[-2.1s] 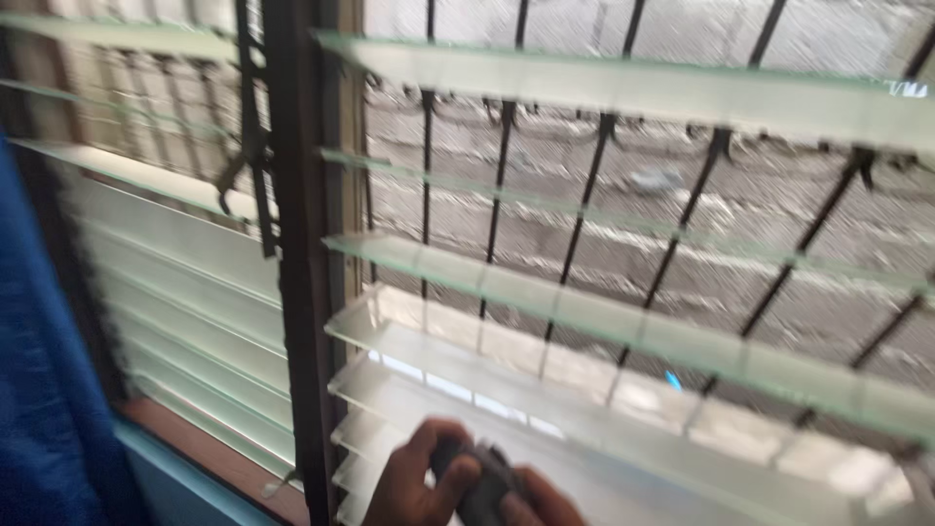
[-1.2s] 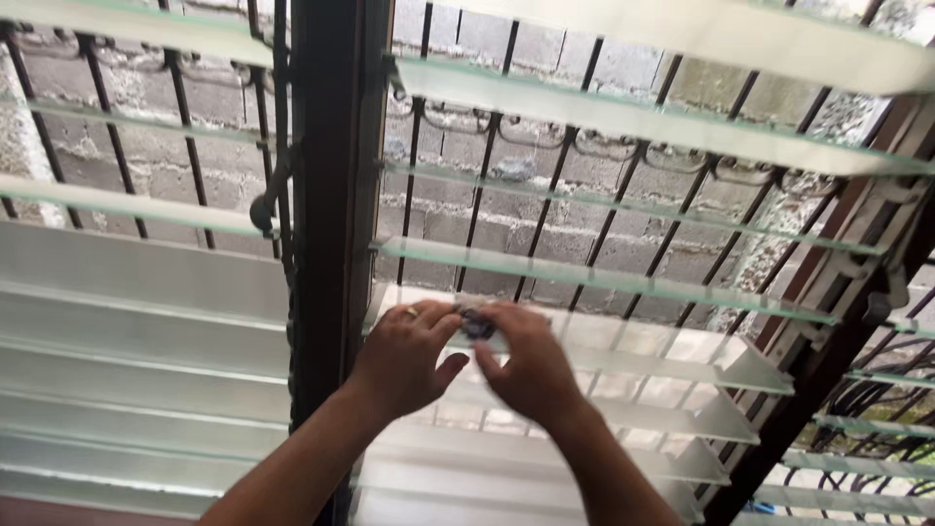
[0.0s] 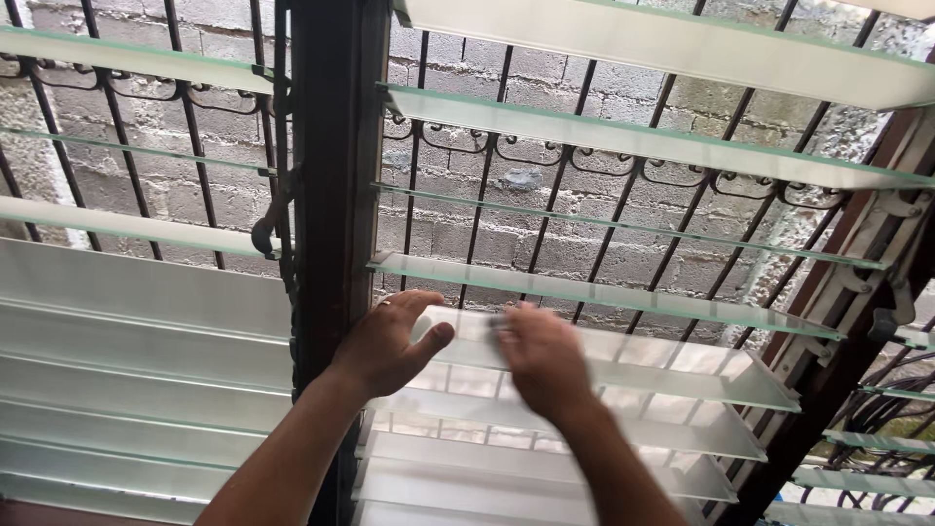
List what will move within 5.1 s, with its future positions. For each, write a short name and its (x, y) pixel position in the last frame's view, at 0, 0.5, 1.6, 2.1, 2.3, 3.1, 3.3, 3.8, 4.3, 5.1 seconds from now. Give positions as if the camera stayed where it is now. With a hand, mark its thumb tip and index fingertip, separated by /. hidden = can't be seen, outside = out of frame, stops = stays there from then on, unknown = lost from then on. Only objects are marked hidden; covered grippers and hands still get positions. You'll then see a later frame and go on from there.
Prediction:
gray cleaning cloth: (498, 327) (563, 341) (680, 357) (518, 371) (678, 381) (662, 388) (564, 375) (683, 398) (512, 340) (516, 338)
left hand: (452, 328)/(438, 300) (445, 324)/(424, 282) (451, 331)/(429, 287) (457, 328)/(424, 283) (458, 327)/(427, 282) (465, 334)/(428, 288) (458, 331)/(424, 290) (448, 313)/(423, 294) stops
right hand: (495, 327)/(509, 318) (582, 350)/(563, 339) (693, 363)/(697, 350) (529, 378)/(519, 351) (702, 380)/(682, 359) (664, 388)/(664, 362) (564, 377)/(565, 357) (674, 395)/(675, 374) (526, 346)/(522, 323) (525, 340)/(524, 319)

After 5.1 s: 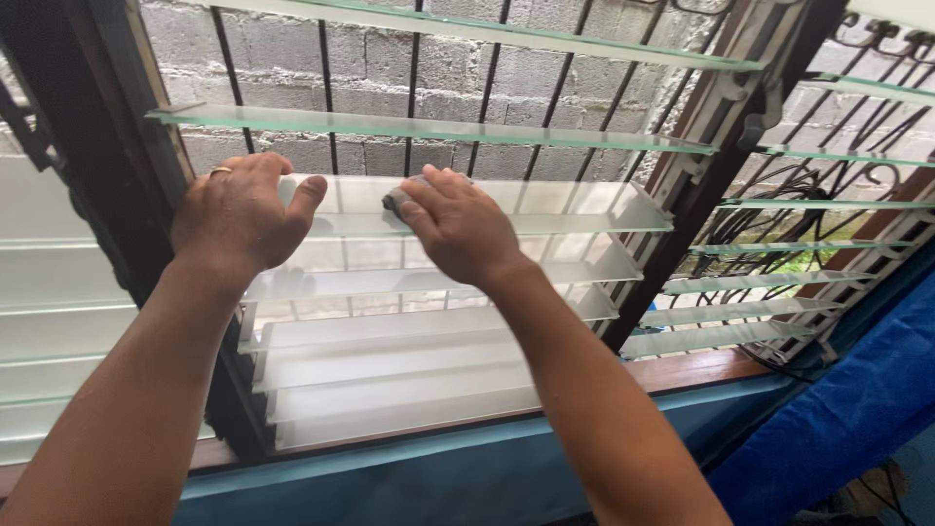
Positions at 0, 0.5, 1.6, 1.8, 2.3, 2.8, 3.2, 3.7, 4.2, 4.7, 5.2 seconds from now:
gray cleaning cloth: (396, 206) (370, 194) (451, 198) (365, 200) (262, 196) (219, 191) (245, 199) (221, 201) (276, 214) (515, 204) (499, 223)
left hand: (315, 182)/(280, 172) (316, 183)/(287, 158) (196, 157)/(210, 144) (205, 206)/(199, 179) (179, 217)/(157, 195) (179, 220)/(140, 190) (149, 220)/(119, 186) (93, 167)/(56, 131) (136, 163)/(98, 114) (271, 163)/(234, 113) (292, 159)/(240, 103)
right hand: (405, 206)/(405, 183) (378, 194)/(383, 172) (457, 193)/(450, 174) (365, 197)/(365, 195) (268, 193)/(262, 170) (232, 188)/(215, 169) (252, 197)/(255, 202) (213, 203)/(227, 211) (271, 210)/(275, 217) (528, 203)/(517, 189) (511, 225)/(507, 209)

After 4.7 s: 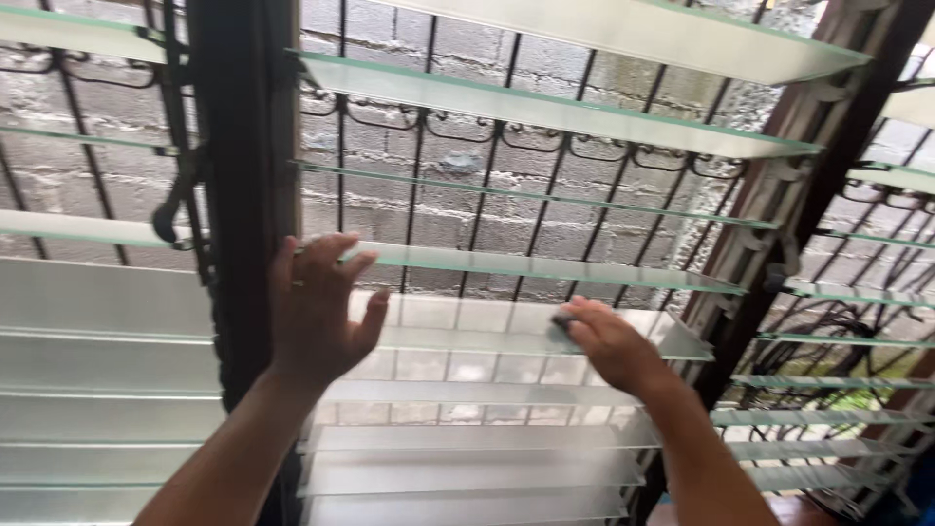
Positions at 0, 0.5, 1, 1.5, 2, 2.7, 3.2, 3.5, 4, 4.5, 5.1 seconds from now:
gray cleaning cloth: (564, 324) (550, 341) (568, 363) (530, 428) (478, 442) (483, 478) outside (474, 476) (499, 467) (506, 469) (472, 501)
left hand: (383, 289)/(367, 254) (398, 286)/(368, 246) (395, 282)/(368, 248) (476, 374)/(456, 307) (479, 399)/(474, 396) outside/(491, 414) outside/(487, 503) (468, 466)/(471, 499) (483, 487)/(489, 458) (498, 487)/(488, 479) (493, 478)/(497, 505)
right hand: (575, 324)/(565, 311) (561, 344)/(557, 329) (564, 367)/(566, 338) (530, 404)/(520, 395) (475, 467)/(464, 449) (497, 491)/(492, 438) (508, 512)/(487, 506) outside/(504, 483) (509, 500)/(515, 502) (506, 502)/(498, 459) (500, 490)/(495, 449)

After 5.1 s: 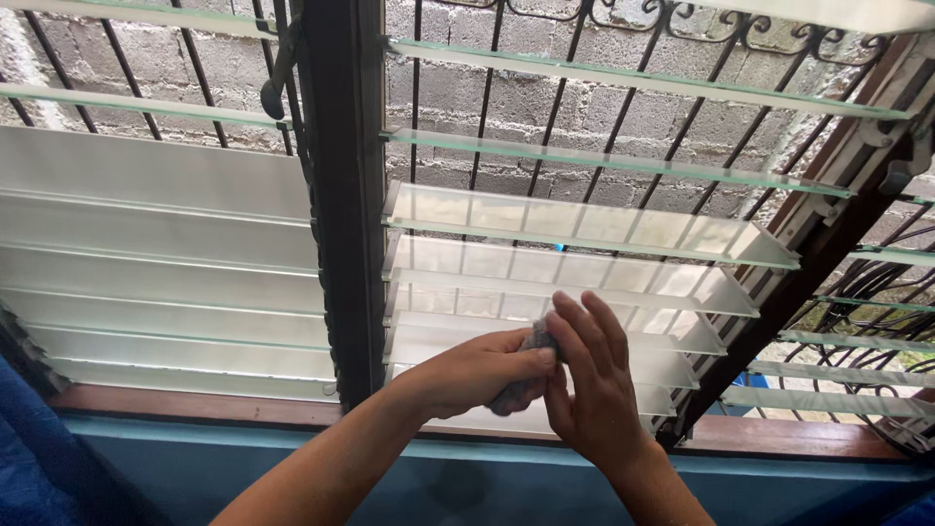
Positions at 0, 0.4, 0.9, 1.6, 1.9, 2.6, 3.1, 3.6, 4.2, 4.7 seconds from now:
gray cleaning cloth: (529, 365) (539, 370) (548, 363) (539, 356) (540, 342) (541, 342) (549, 351) (556, 298) (541, 317) (548, 376)
left hand: (549, 349)/(550, 373) (541, 402)/(529, 361) (535, 347)/(537, 383) (509, 360)/(516, 337) (542, 334)/(538, 317) (571, 323)/(563, 310) (557, 311)/(558, 304) (539, 326)/(550, 274) (545, 308)/(542, 330) (537, 395)/(551, 341)
right hand: (555, 358)/(555, 320) (569, 375)/(542, 353) (559, 384)/(562, 345) (537, 361)/(550, 371) (513, 363)/(509, 363) (535, 338)/(562, 372) (558, 335)/(549, 382) (580, 288)/(558, 314) (568, 339)/(570, 319) (553, 370)/(567, 377)

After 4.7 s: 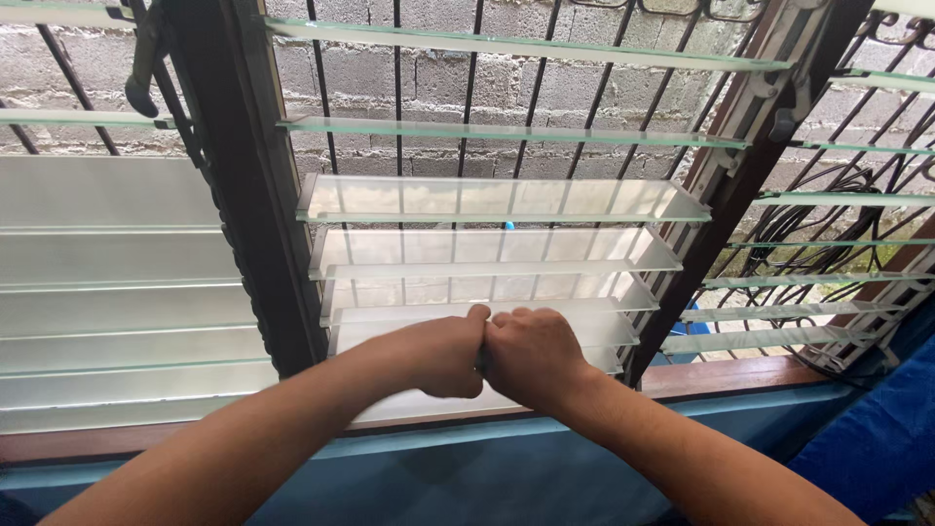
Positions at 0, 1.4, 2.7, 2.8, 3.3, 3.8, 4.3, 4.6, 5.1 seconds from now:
gray cleaning cloth: (482, 358) (490, 343) (490, 316) (499, 322) (486, 330) (504, 329) (488, 317) (494, 315) (512, 344)
left hand: (473, 378)/(483, 323) (536, 341)/(496, 330) (456, 314)/(453, 319) (458, 310)/(454, 317) (471, 318)/(465, 319) (440, 286)/(431, 297) (372, 265)/(381, 265) (380, 271)/(392, 277) (451, 389)/(477, 403)
right hand: (486, 352)/(500, 356) (498, 347)/(509, 408) (519, 317)/(512, 304) (529, 318)/(524, 307) (493, 315)/(483, 285) (555, 292)/(527, 297) (592, 276)/(564, 277) (587, 283)/(569, 273) (570, 289)/(552, 279)

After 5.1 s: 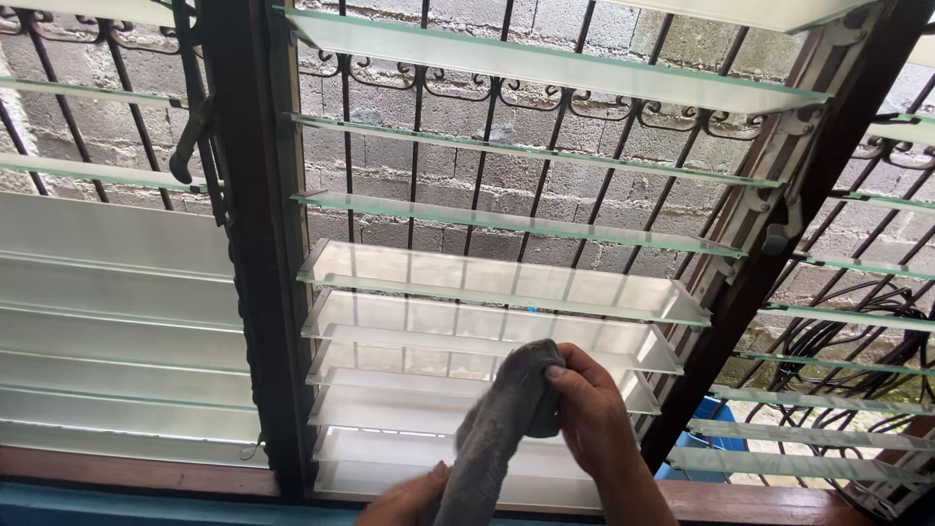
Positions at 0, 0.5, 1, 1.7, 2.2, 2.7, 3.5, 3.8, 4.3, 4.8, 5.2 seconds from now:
gray cleaning cloth: (500, 421) (428, 415) (401, 397) (425, 399) (400, 494) (467, 450) (590, 320) (469, 285) (537, 284) (583, 286) (431, 271)
left hand: (438, 460)/(465, 480) (356, 382)/(385, 375) (310, 367)/(330, 369) (309, 377)/(325, 370) (181, 435)/(191, 401) (456, 379)/(486, 378) (406, 313)/(384, 301) (392, 263)/(379, 252) (383, 255)/(371, 245) (370, 250)/(362, 231) (374, 249)/(363, 227)
right hand: (555, 371)/(539, 358) (536, 375)/(517, 367) (520, 376)/(525, 373) (554, 346)/(550, 344) (629, 464)/(630, 454) (490, 377)/(482, 333) (614, 316)/(608, 289) (396, 320)/(418, 273) (507, 301)/(498, 277) (561, 288)/(553, 275) (384, 281)/(389, 265)

